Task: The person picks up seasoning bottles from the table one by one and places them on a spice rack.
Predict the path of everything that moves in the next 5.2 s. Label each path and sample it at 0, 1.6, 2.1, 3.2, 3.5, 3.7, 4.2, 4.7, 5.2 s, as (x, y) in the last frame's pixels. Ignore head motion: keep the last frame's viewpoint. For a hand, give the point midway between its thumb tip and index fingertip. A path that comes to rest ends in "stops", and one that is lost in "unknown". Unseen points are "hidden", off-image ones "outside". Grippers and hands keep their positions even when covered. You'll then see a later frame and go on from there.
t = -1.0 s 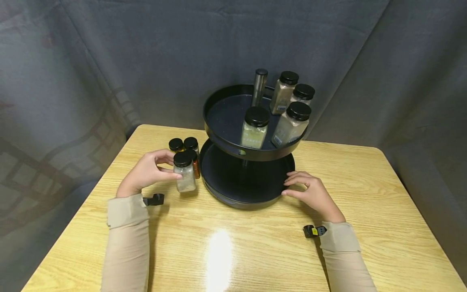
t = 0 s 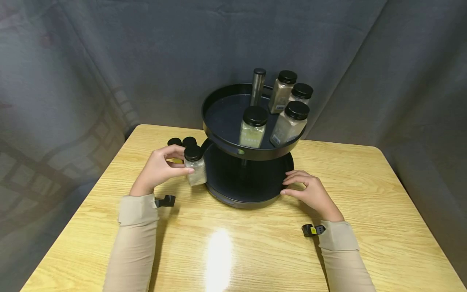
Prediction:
spice jar with white seasoning: (196, 166) (210, 155) stops
left hand: (191, 163) (210, 147) (212, 149) (212, 150) (207, 146) (206, 146) (205, 146) (200, 143) (187, 146)

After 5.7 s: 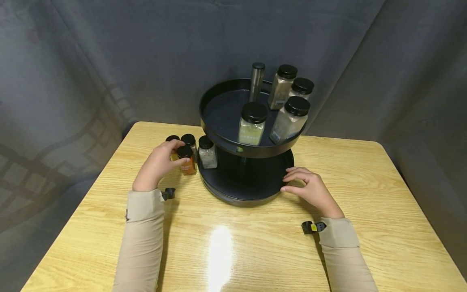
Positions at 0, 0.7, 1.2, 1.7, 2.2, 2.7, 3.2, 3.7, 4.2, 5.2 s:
spice jar with red-orange seasoning: (187, 161) (188, 165) (188, 165) (188, 164) (188, 165) (187, 160) (189, 157) (198, 157) (206, 160) (211, 165)
left hand: (187, 152) (190, 160) (190, 161) (190, 161) (190, 161) (189, 158) (190, 154) (199, 156) (208, 158) (212, 162)

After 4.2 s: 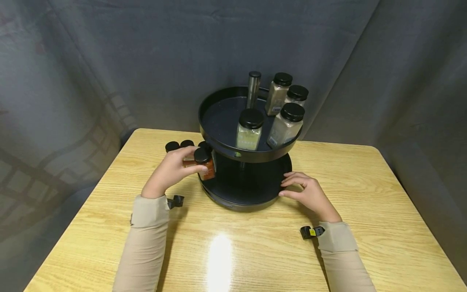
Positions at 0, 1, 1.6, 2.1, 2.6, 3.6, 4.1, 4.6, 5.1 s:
spice jar with red-orange seasoning: (205, 165) (210, 170) (210, 173) stops
left hand: (207, 163) (211, 166) (213, 171) (213, 172) (212, 173) (207, 169) (196, 161) (181, 146) (171, 142)

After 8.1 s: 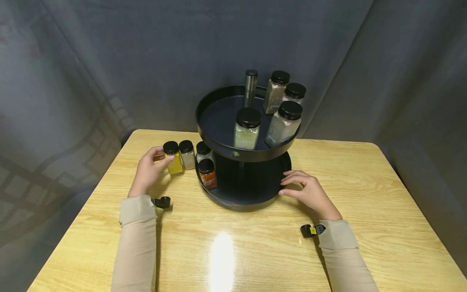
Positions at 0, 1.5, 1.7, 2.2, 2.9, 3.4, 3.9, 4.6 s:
spice jar with yellow seasoning: (173, 158) (175, 159) (178, 160) (189, 163) (202, 170) (214, 174) (224, 177) (229, 181)
left hand: (170, 153) (172, 154) (175, 155) (186, 161) (200, 168) (213, 172) (224, 175) (231, 180)

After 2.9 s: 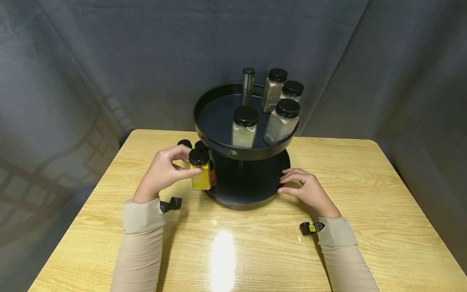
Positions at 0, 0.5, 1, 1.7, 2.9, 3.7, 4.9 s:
spice jar with yellow seasoning: (200, 170) (212, 174) (222, 176) (227, 180) (232, 186) (231, 185) (227, 186)
left hand: (198, 167) (211, 171) (223, 174) (230, 179) (234, 189) (232, 189) (230, 188)

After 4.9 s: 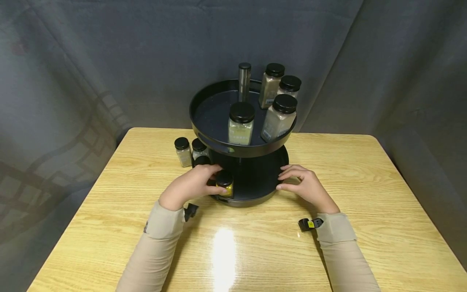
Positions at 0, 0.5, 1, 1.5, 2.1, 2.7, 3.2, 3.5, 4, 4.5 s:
spice jar with yellow seasoning: (225, 183) (203, 171) stops
left hand: (228, 185) (216, 175) (195, 159) (193, 161) (193, 160) (194, 160) (195, 163) (195, 162) (192, 164) (187, 160)
right hand: (281, 185) (281, 186) (281, 185) (281, 186) (277, 192) (263, 204) (263, 202) (273, 192) (283, 187) (277, 194)

